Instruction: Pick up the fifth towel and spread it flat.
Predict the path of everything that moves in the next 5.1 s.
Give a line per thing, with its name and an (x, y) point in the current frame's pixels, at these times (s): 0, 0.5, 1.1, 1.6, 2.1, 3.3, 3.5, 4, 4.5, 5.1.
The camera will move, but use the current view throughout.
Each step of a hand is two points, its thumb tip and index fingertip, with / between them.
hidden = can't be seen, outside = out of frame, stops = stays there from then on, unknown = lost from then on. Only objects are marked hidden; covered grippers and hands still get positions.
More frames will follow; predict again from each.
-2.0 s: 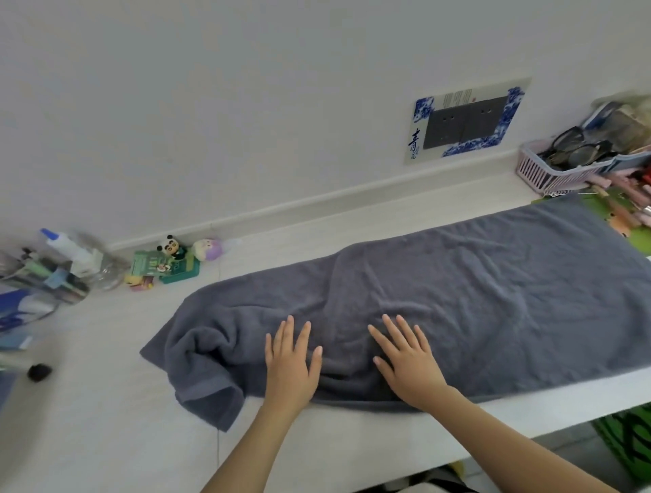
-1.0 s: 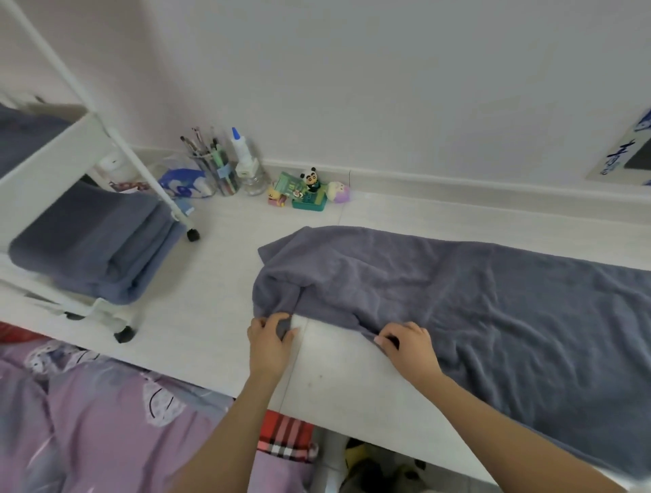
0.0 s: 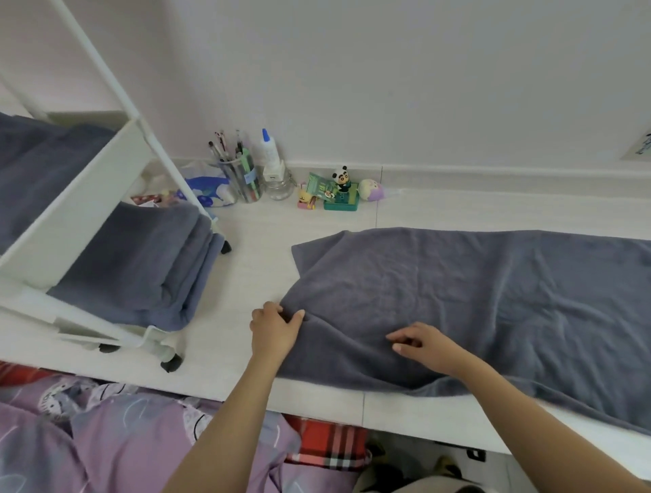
gray towel: (488, 310) (495, 314) (599, 318) outside (639, 328) outside outside outside outside outside
left hand: (301, 310)/(283, 310) (297, 273)/(296, 288) (470, 236)/(462, 243) (493, 269)/(478, 262) (509, 264)/(498, 275) outside outside outside outside outside/(647, 274)
right hand: (394, 344)/(386, 337) (409, 344)/(400, 354) (515, 310)/(485, 301) (526, 326)/(556, 326) (568, 346)/(574, 343) outside outside outside outside outside

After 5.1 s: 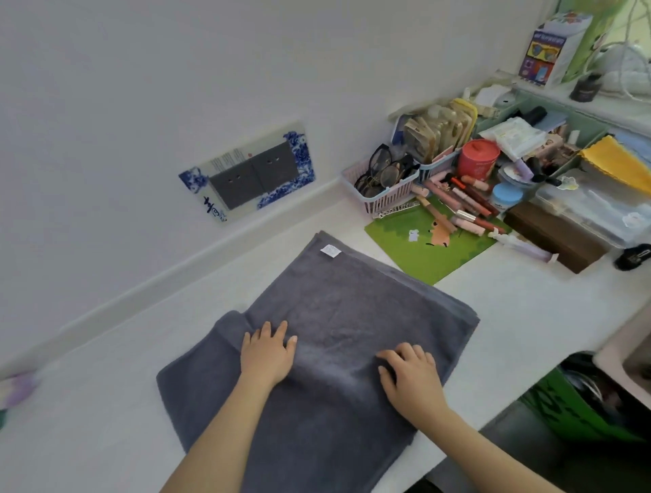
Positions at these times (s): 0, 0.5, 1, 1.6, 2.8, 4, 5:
gray towel: (315, 371) (196, 481) (201, 440) (186, 448) outside outside (197, 454)
left hand: (292, 334)/(281, 318) (141, 466)/(134, 485) (150, 444)/(119, 429) outside outside outside (95, 480)/(108, 484)
right hand: (381, 370)/(380, 365) (238, 419)/(260, 388) (231, 374)/(239, 337) (255, 406)/(267, 363) (287, 456)/(304, 469) (291, 466)/(313, 472) (256, 361)/(273, 361)

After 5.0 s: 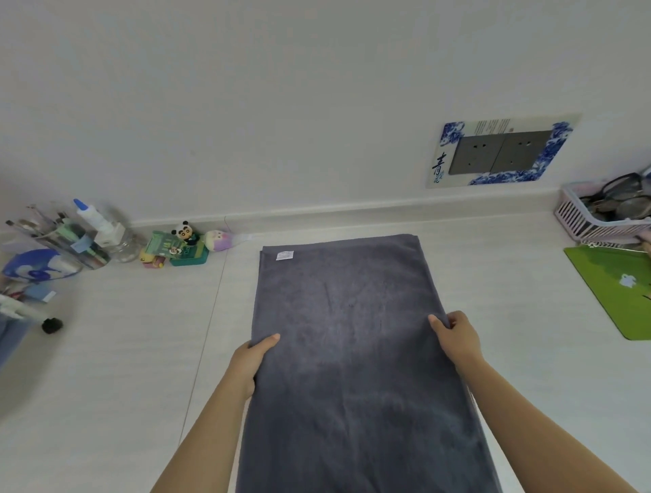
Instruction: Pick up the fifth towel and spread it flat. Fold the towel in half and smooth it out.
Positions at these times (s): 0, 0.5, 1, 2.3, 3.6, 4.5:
gray towel: (354, 361) (353, 352) (350, 334) (361, 334) (364, 348) (368, 347)
left hand: (281, 334)/(276, 343) (281, 310)/(275, 323) (255, 250)/(260, 253) (258, 355)/(266, 372) (339, 400)/(331, 369) (312, 456)/(308, 416)
right hand: (430, 315)/(440, 324) (416, 299)/(422, 310) (446, 228)/(438, 235) (477, 345)/(481, 370) (405, 385)/(407, 360) (432, 448)/(428, 419)

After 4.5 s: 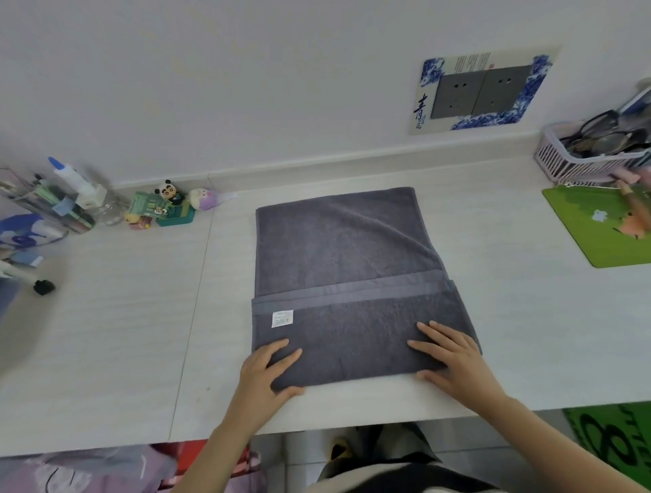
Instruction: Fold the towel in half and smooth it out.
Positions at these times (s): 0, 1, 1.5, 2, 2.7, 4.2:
gray towel: (354, 285) (358, 292) (353, 281) (359, 275) (351, 274) (412, 257)
left hand: (304, 381)/(300, 349) (287, 270)/(279, 280) (273, 251)/(263, 249) (271, 238)/(259, 229) (287, 261)/(264, 244) (458, 240)/(428, 220)
right hand: (414, 366)/(411, 345) (406, 260)/(417, 262) (411, 244)/(419, 242) (411, 233)/(417, 220) (387, 238)/(393, 221) (488, 240)/(451, 252)

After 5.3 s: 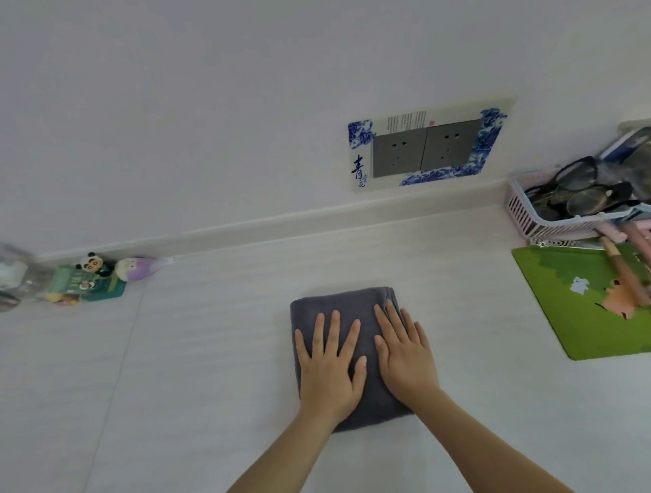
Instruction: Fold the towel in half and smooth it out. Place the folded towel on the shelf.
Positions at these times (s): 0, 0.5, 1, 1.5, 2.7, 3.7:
gray towel: (351, 356) (354, 353) (271, 362) outside hidden hidden
left hand: (360, 357)/(353, 323) (334, 338)/(306, 337) (244, 352)/(240, 349) outside unknown
right hand: (379, 335)/(380, 305) (368, 329)/(399, 312) (281, 340)/(299, 322) outside/(20, 336) unknown

